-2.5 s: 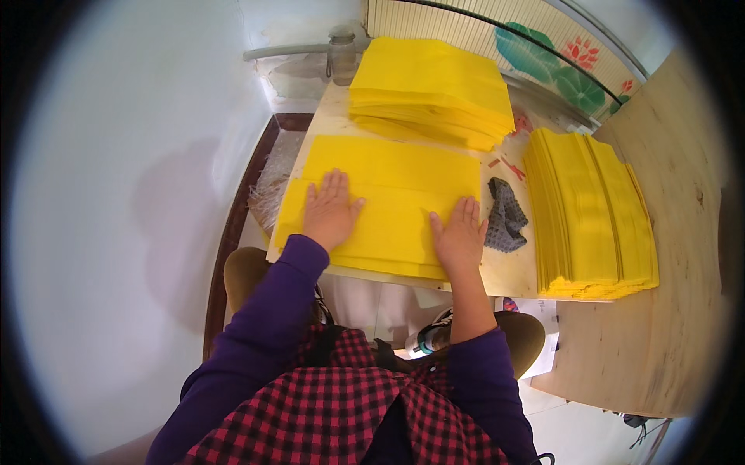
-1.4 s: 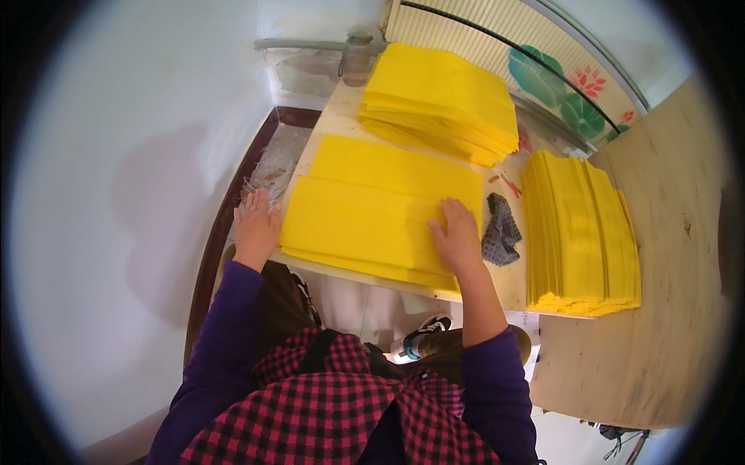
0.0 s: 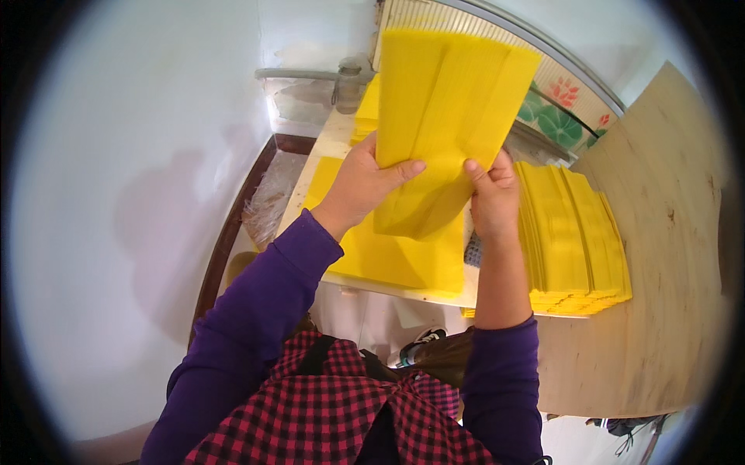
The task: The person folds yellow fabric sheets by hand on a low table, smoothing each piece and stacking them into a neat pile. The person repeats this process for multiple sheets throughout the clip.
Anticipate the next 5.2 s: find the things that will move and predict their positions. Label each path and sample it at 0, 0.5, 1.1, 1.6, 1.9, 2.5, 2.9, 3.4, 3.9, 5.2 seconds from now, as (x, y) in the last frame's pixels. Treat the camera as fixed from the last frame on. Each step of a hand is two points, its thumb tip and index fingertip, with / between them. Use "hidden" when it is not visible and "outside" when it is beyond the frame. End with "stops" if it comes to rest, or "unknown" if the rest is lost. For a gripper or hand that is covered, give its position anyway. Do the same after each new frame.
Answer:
folded yellow fabric sheet: (442, 130) (415, 110) (486, 183) (578, 214) (599, 225) (588, 242) (584, 242) (584, 242) (584, 245) (590, 231)
left hand: (418, 167)/(415, 137) (413, 159)/(422, 134) (496, 194)/(501, 178) (593, 201)/(593, 194) (606, 191)/(606, 188) (594, 199)/(592, 199) (585, 196)/(582, 192) (576, 196)/(577, 182) (570, 188)/(563, 167) (340, 188)/(333, 163)
right hand: (465, 162)/(468, 141) (464, 192)/(460, 177) (526, 313)/(526, 303) (597, 310)/(596, 305) (624, 286)/(624, 282) (614, 280)/(616, 279) (611, 280)/(612, 281) (610, 282)/(613, 282) (612, 284)/(614, 283) (595, 294)/(613, 286)

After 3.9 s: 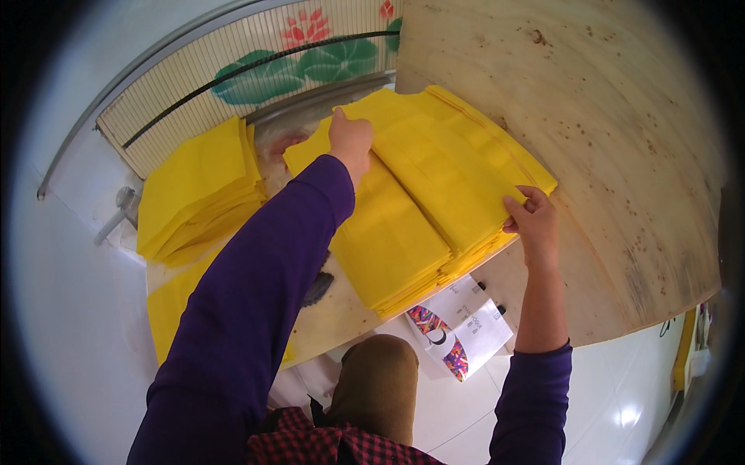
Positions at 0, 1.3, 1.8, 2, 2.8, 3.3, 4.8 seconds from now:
folded yellow fabric sheet: (440, 170) (433, 146) stops
dark grey patterned rag: (319, 287) (319, 287) (300, 259) (303, 254) (303, 268) stops
left hand: (366, 123)/(347, 107) (145, 338)/(135, 317) (157, 387)/(146, 370) (158, 394)/(146, 379) (164, 400)/(153, 385) (168, 399)/(157, 385) (166, 390)/(158, 376)
right hand: (507, 196)/(514, 189) (442, 272)/(479, 229) (309, 275)/(312, 263) (315, 264)/(322, 264) (326, 291)/(331, 289) (308, 361)/(320, 361) (312, 384)/(315, 376)

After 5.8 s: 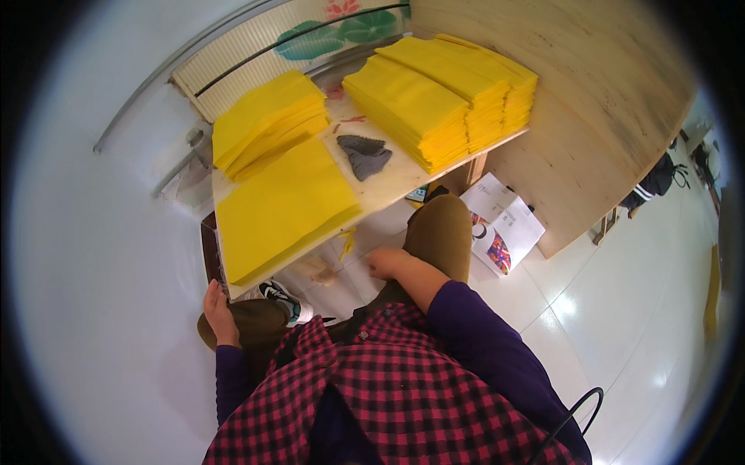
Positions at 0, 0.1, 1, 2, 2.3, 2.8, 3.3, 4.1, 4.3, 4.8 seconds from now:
thin stack of flat yellow sheets: (285, 207) (285, 207) (285, 207) (285, 207) (285, 207) (282, 213) (280, 209) (268, 211) stops
left hand: (220, 293)/(214, 280) (223, 291)/(217, 279) (214, 249)/(220, 242) (219, 231)/(222, 226) (230, 248)/(232, 246) (230, 216)/(231, 212) (231, 221)/(232, 213) (228, 249)/(229, 241) (237, 254)/(239, 247) (232, 248)/(234, 242)
right hand: (373, 276)/(376, 272) (375, 276)/(379, 272) (369, 197)/(375, 180) (362, 181)/(362, 176) (335, 182)/(334, 181) (328, 158)/(329, 153) (331, 154)/(331, 149) (341, 158)/(340, 152) (333, 182)/(330, 177) (336, 179)/(332, 174)

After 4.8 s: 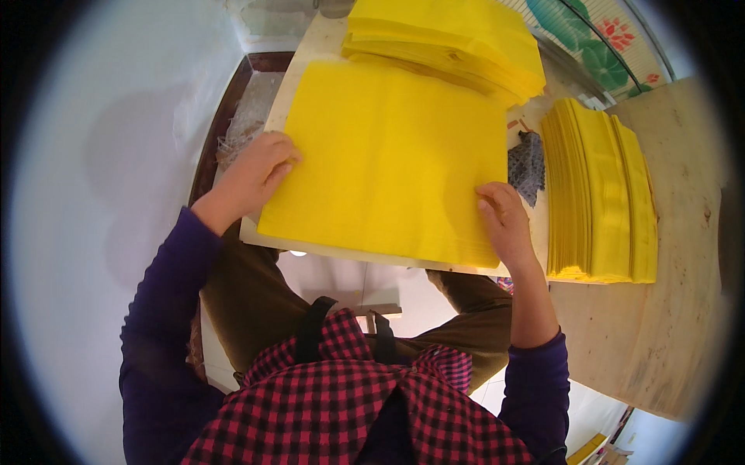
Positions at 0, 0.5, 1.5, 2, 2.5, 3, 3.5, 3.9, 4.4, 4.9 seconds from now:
left hand: (287, 163)/(295, 156) (289, 165)/(298, 159) (294, 172)/(299, 166) (292, 170)/(295, 159) (290, 175)/(296, 159) (278, 186)/(288, 164) (277, 181)/(284, 163) (278, 178)/(279, 171) (273, 183)/(276, 175) (272, 185)/(276, 176)
right hand: (487, 198)/(486, 185) (484, 205)/(484, 193) (486, 207)/(487, 193) (487, 203)/(488, 191) (487, 208)/(489, 192) (486, 220)/(488, 204) (486, 214)/(487, 206) (507, 214)/(508, 206) (510, 222)/(508, 213) (504, 217)/(507, 209)

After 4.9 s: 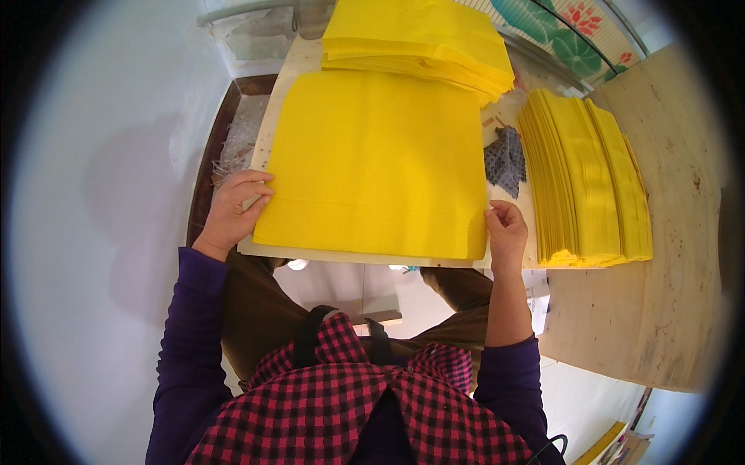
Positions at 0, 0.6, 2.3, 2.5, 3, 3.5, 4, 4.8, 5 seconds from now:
left hand: (265, 199)/(267, 190) (263, 200)/(266, 191) (254, 147)/(280, 142) (261, 151)/(279, 141) (297, 163)/(295, 117) (453, 227)/(467, 195) (445, 244)/(459, 197) stops
right hand: (488, 211)/(490, 203) (490, 214)/(493, 209) (504, 171)/(483, 163) (495, 175)/(480, 165) (459, 240)/(485, 211) (449, 244)/(479, 212) (457, 243)/(475, 214) (466, 239)/(480, 213) (466, 233)/(482, 207)

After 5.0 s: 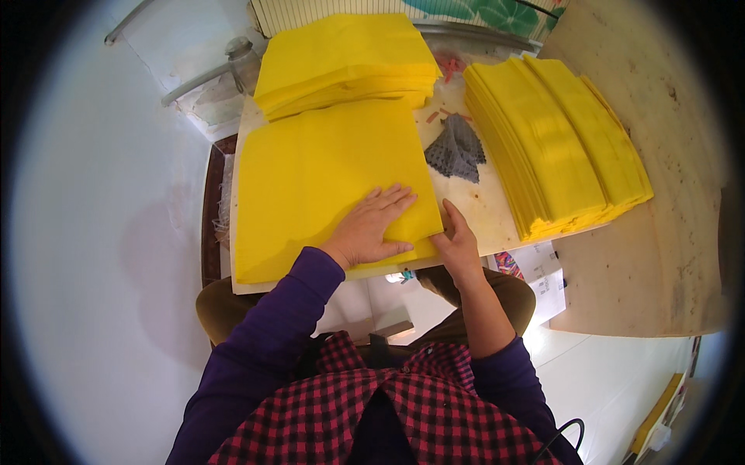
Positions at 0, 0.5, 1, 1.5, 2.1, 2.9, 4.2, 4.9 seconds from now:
left hand: (410, 247)/(412, 196) (409, 245)/(410, 191) (398, 220)/(403, 191) (395, 217)/(398, 191) (396, 218)/(398, 191) (402, 222)/(410, 196) (395, 239)/(402, 195) (394, 220)/(402, 192)
right hand: (434, 232)/(446, 202) (428, 209)/(428, 199) (460, 171)/(466, 158) (465, 161)/(465, 162) (436, 238)/(436, 229) (427, 207)/(431, 205) (415, 190)/(424, 191) (462, 200)/(464, 205)

